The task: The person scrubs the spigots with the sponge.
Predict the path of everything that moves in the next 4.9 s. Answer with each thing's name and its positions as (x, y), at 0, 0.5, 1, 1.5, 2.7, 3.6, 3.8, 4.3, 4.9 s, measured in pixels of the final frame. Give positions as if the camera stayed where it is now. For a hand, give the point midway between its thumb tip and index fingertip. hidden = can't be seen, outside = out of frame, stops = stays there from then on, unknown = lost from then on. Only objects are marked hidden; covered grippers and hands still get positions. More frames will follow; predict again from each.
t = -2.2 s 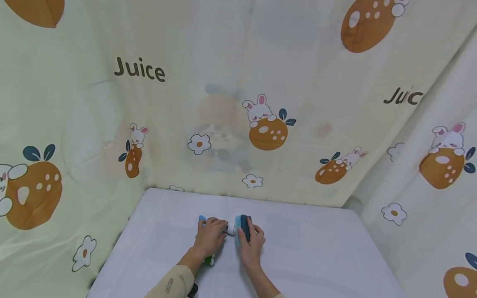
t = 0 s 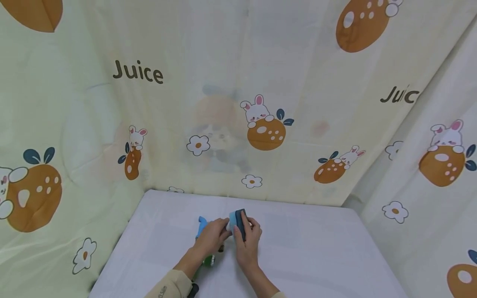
blue sponge with dark scouring side: (238, 222) (239, 220) (240, 217) (247, 218) (237, 221) (235, 215) (235, 214) (240, 214) (242, 214)
left hand: (240, 226) (246, 229) (247, 229) (246, 227) (235, 208) (237, 212) (239, 214) (243, 219) (243, 220)
right hand: (247, 216) (248, 214) (249, 213) (257, 213) (246, 214) (245, 210) (246, 209) (251, 207) (254, 207)

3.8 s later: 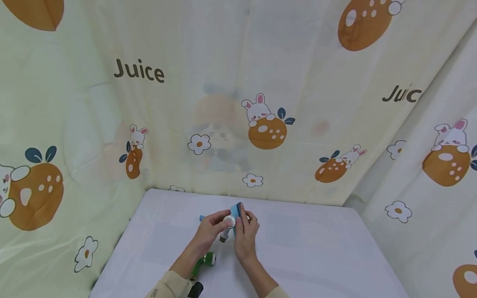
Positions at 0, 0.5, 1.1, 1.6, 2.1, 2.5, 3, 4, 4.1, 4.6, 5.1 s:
white plastic spigot: (227, 226) (231, 228) (232, 227) (221, 216) (223, 214) (226, 217) (230, 218) (229, 218) (229, 218) (224, 216) (221, 211)
left hand: (240, 214) (244, 218) (244, 219) (230, 208) (233, 210) (236, 211) (240, 213) (239, 213) (239, 213) (234, 210) (230, 207)

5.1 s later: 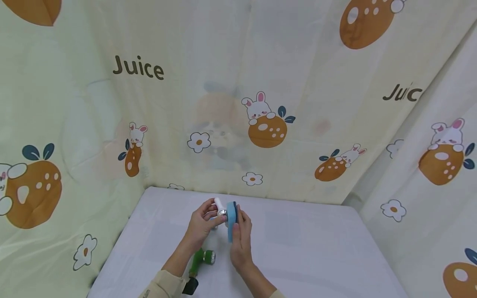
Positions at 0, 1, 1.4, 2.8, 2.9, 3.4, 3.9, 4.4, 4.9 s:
blue sponge with dark scouring side: (233, 217) (231, 216) (232, 216) (230, 212) (230, 212) (237, 210) (240, 210) (238, 210) (234, 208)
white plastic spigot: (221, 209) (222, 209) (223, 211) (222, 217) (223, 217) (229, 218) (229, 217) (224, 211) (224, 212)

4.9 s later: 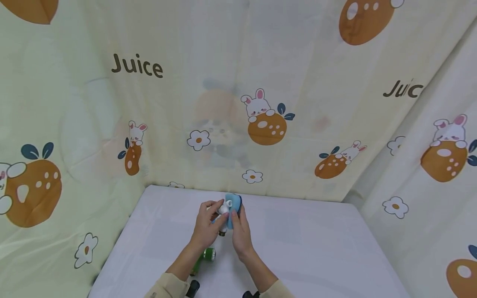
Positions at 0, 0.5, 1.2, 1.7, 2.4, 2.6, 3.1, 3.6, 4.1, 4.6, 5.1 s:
blue sponge with dark scouring side: (234, 206) (233, 207) (234, 212) (234, 217) (237, 210) (239, 208) (234, 211) (238, 206) (237, 211) (230, 214) (233, 212)
white plastic spigot: (224, 210) (225, 212) (227, 214) (227, 218) (228, 214) (231, 214) (225, 221) (232, 226) (221, 213) (218, 213) (223, 217)
left hand: (234, 204) (236, 207) (236, 208) (232, 209) (239, 209) (241, 211) (240, 215) (245, 222) (232, 207) (229, 208) (234, 213)
right hand: (244, 201) (241, 202) (242, 204) (240, 212) (248, 205) (249, 203) (242, 207) (246, 199) (246, 204) (240, 207) (242, 208)

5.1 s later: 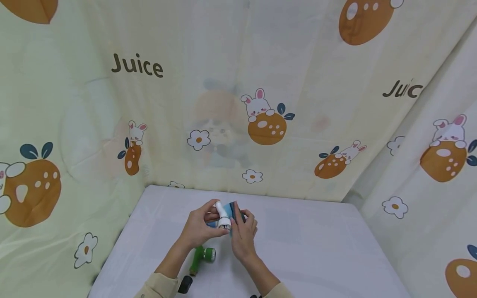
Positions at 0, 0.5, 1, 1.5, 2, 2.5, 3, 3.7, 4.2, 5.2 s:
blue sponge with dark scouring side: (233, 212) (235, 217) (237, 223) (245, 209) (237, 214) (243, 215) stops
white plastic spigot: (223, 217) (226, 222) (228, 226) (221, 213) (218, 210) (223, 230) (225, 257) (219, 268) (216, 271) (221, 255)
left hand: (234, 213) (236, 219) (239, 222) (229, 207) (228, 204) (233, 219) (244, 238) (242, 242) (238, 243) (224, 218)
right hand: (242, 207) (242, 213) (245, 219) (254, 206) (240, 210) (253, 208) stops

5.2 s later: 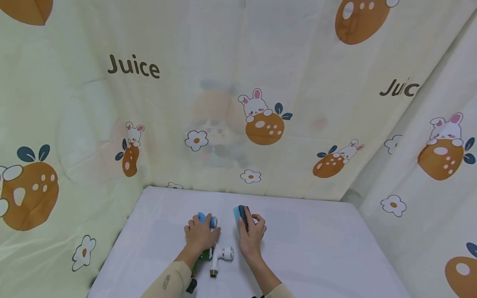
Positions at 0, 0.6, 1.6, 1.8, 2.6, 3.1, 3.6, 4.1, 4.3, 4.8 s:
blue sponge with dark scouring side: (241, 217) (240, 220) (237, 216) (236, 215) (234, 211) (235, 210) (235, 204) (237, 209) (233, 212) (233, 209)
blue plastic spigot: (206, 219) (206, 219) (217, 205) (220, 206) (228, 211) (227, 213) (232, 219) (227, 212) (222, 209) (222, 208)
left hand: (223, 218) (222, 218) (227, 199) (230, 202) (236, 208) (237, 209) (242, 214) (237, 210) (231, 206) (231, 204)
right hand: (251, 210) (250, 213) (247, 208) (247, 207) (242, 206) (242, 205) (245, 200) (250, 200) (246, 202) (238, 204)

